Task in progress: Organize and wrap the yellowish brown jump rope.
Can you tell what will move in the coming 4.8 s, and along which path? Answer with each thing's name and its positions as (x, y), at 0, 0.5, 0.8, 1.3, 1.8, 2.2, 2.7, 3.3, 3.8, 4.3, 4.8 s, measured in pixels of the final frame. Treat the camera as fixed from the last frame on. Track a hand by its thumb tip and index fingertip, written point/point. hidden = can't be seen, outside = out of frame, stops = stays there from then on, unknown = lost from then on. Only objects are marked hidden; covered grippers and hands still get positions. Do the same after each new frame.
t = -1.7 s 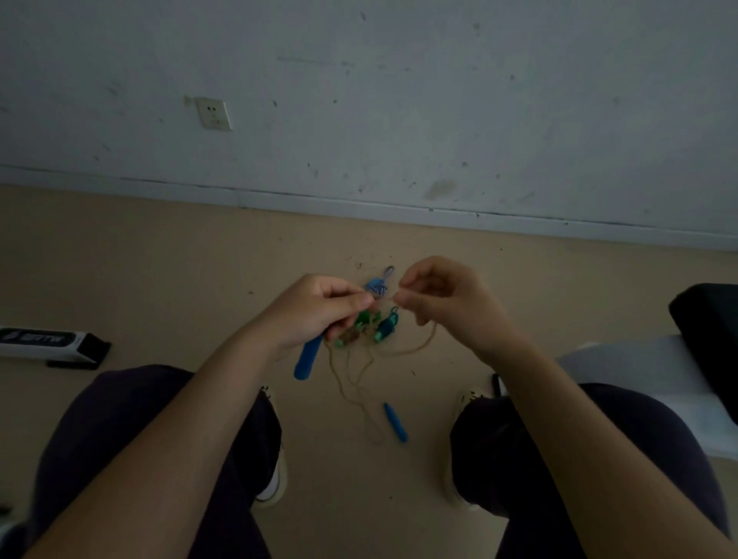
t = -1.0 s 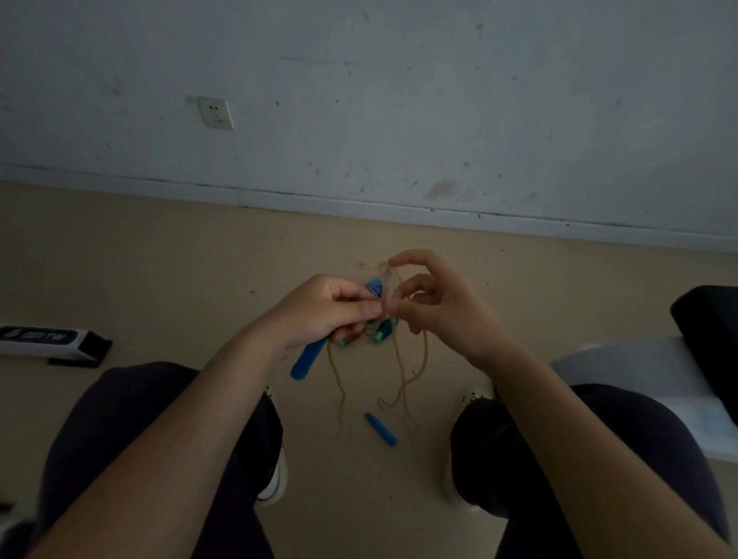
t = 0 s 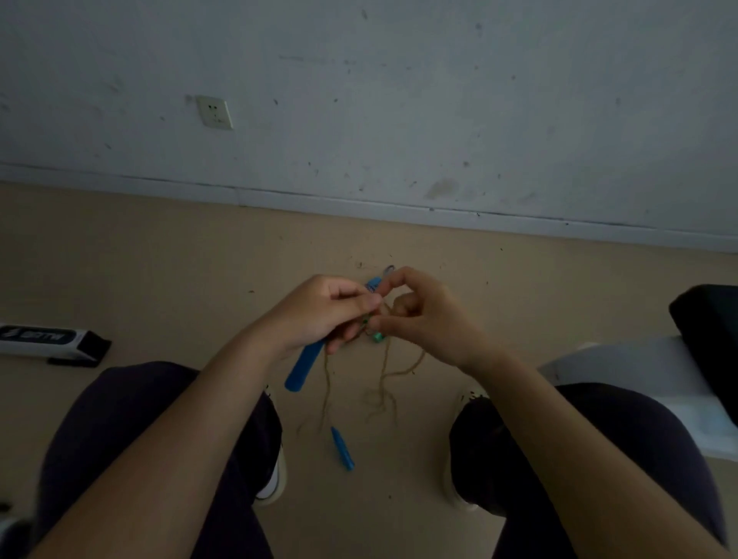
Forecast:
yellowish brown jump rope with blue handles: (371, 325) (370, 325) (369, 327) (359, 321) (362, 317) (366, 315) (367, 315) (359, 315) (353, 348) (335, 344) (340, 342)
left hand: (383, 297)/(383, 318) (376, 295)/(385, 313) (379, 295)/(383, 315) (349, 297)/(351, 315) (362, 291)/(370, 303) (355, 288)/(362, 303) (351, 284)/(359, 298) (350, 284)/(357, 301) (375, 294)/(381, 310) (381, 309)/(385, 315) (376, 332)/(384, 309)
right hand: (372, 321)/(380, 302) (377, 314)/(396, 282) (376, 316)/(391, 301) (390, 300)/(401, 294) (405, 285)/(404, 286) (398, 290)/(406, 286) (400, 287)/(415, 290) (426, 262)/(433, 276) (386, 302)/(399, 300) (381, 306)/(385, 297) (387, 308)/(393, 305)

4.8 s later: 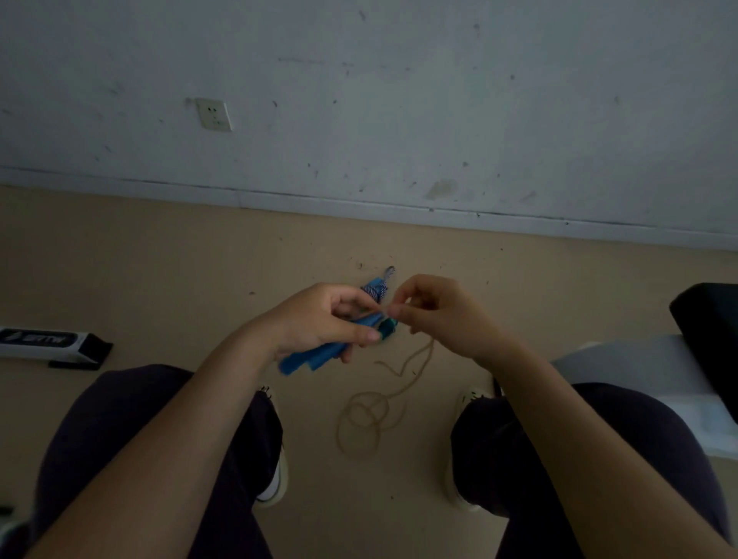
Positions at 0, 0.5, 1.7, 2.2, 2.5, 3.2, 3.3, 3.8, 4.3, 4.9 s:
yellowish brown jump rope with blue handles: (340, 343) (359, 308) (349, 260) (374, 333) (382, 341) (383, 303) (384, 303) (384, 286) (376, 271) (378, 277)
left hand: (376, 333)/(384, 310) (369, 326)/(366, 318) (353, 268)/(355, 286) (379, 348)/(371, 351) (401, 332)/(395, 350) (365, 289)/(387, 300) (365, 293)/(388, 310) (377, 289)/(386, 301) (369, 280)/(379, 270) (369, 281)/(371, 277)
right hand: (387, 309)/(393, 306) (410, 282)/(408, 289) (419, 270)/(422, 270) (387, 308)/(384, 299) (377, 319)/(384, 310) (390, 300)/(392, 288) (391, 291)/(392, 286) (385, 283)/(374, 298) (381, 285)/(378, 292) (384, 281)/(379, 309)

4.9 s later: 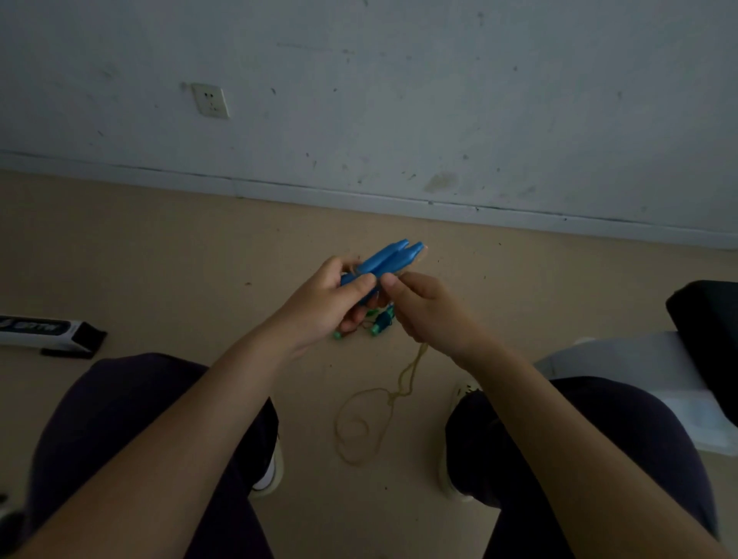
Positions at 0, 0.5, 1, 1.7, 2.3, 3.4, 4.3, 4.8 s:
yellowish brown jump rope with blue handles: (377, 269) (363, 254) (389, 320) (385, 310) (377, 276) (376, 263) (348, 247) (373, 324)
left hand: (368, 273)/(370, 268) (356, 265)/(352, 260) (380, 320)/(393, 305) (392, 321)/(399, 309) (376, 287)/(376, 267) (377, 275)/(385, 257) (353, 256)/(349, 258) (377, 326)/(380, 329)
right hand: (384, 273)/(378, 301) (370, 300)/(375, 318) (394, 285)/(394, 288) (385, 278)/(396, 280) (388, 288)/(376, 281) (399, 251)/(382, 279) (376, 282)/(373, 302) (370, 307)/(391, 310)

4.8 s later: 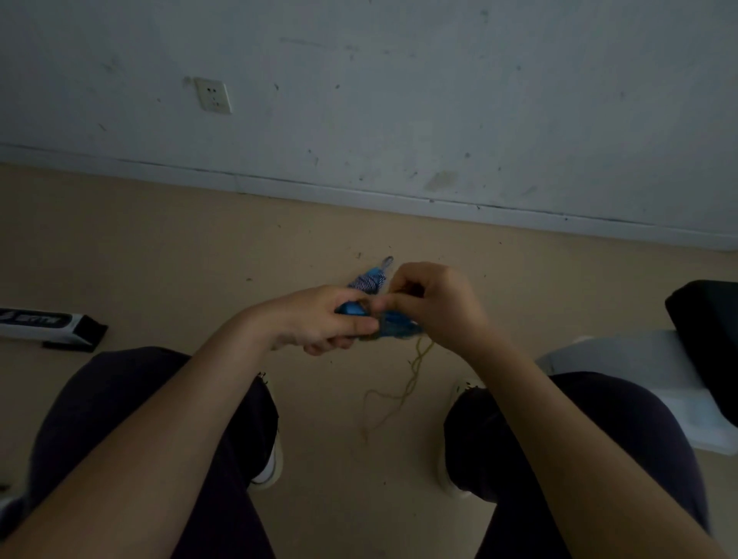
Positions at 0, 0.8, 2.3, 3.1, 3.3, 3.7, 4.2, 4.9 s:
yellowish brown jump rope with blue handles: (376, 318) (380, 304) (367, 292) (377, 321) (379, 314) (384, 300) (347, 247) (387, 306)
left hand: (380, 321)/(382, 324) (384, 299)/(385, 303) (368, 303)/(363, 308) (374, 325)/(382, 322) (377, 320)/(387, 297) (379, 303)/(396, 267) (347, 255)/(344, 229) (384, 317)/(398, 288)
right hand: (373, 301)/(393, 305) (377, 277)/(393, 284) (376, 291)/(388, 306) (374, 301)/(400, 286) (375, 291)/(389, 289) (388, 272)/(379, 265) (376, 281)/(374, 302) (391, 265)/(393, 278)

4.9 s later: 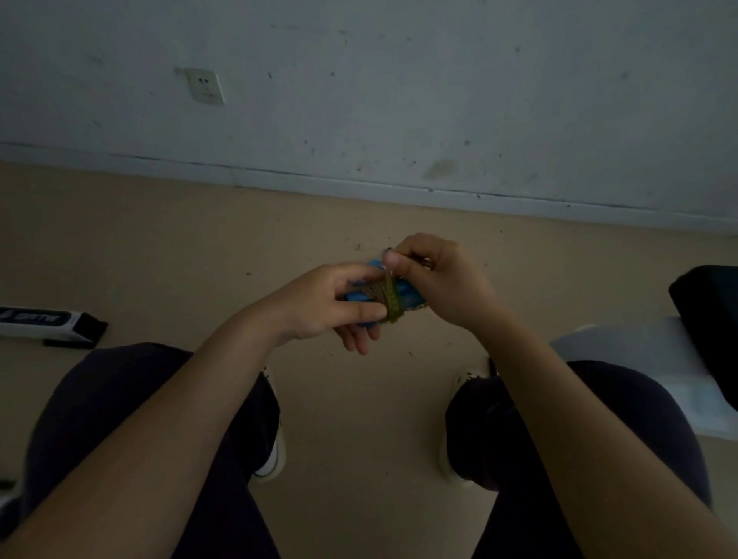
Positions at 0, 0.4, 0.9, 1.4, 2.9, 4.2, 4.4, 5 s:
yellowish brown jump rope with blue handles: (384, 297) (376, 296) (372, 283) (340, 246) (339, 264) (370, 303) (365, 291) (342, 260)
left hand: (381, 309)/(395, 279) (392, 301)/(398, 279) (389, 293)/(399, 259) (352, 245)/(347, 232) (359, 259)/(343, 250) (389, 296)/(393, 288) (386, 285)/(387, 243) (357, 254)/(352, 236)
right hand: (388, 256)/(390, 269) (378, 266)/(383, 276) (379, 260)/(376, 277) (374, 278)/(384, 298) (374, 291)/(370, 304) (371, 280)/(398, 283) (374, 273)/(378, 287) (378, 274)/(383, 300)

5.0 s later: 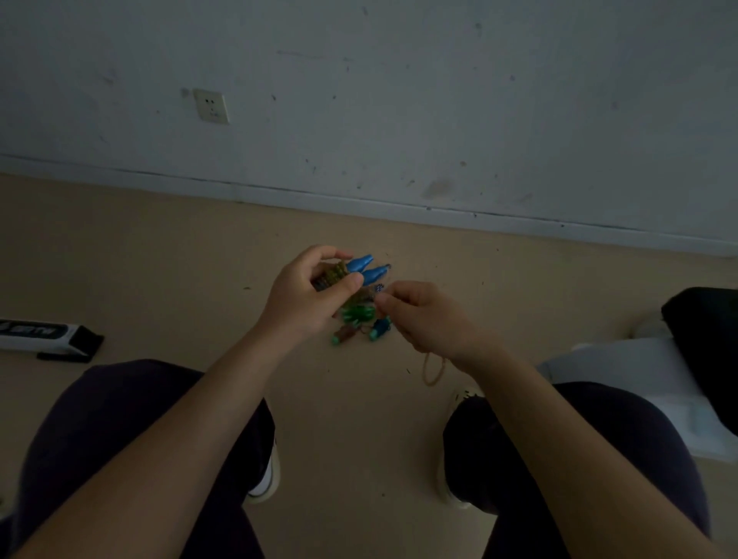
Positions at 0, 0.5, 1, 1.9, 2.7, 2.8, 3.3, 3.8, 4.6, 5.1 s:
yellowish brown jump rope with blue handles: (341, 279) (345, 284) (366, 322) (330, 283) (350, 297) (350, 297) (351, 298) (358, 303) (351, 297) (350, 295)
left hand: (356, 273)/(352, 256) (363, 283)/(366, 261) (398, 329)/(397, 307) (355, 277)/(353, 259) (375, 300)/(369, 279) (374, 301)/(370, 279) (376, 302)/(370, 279) (382, 312)/(379, 285) (379, 297)/(370, 276) (372, 296)/(366, 280)
right hand: (376, 293)/(381, 318) (381, 298)/(387, 316) (374, 297)/(384, 315) (396, 306)/(391, 307) (398, 296)/(392, 288) (398, 296)/(395, 290) (383, 302)/(390, 297) (390, 305)/(400, 296) (400, 283)/(394, 284) (413, 265)/(412, 272)

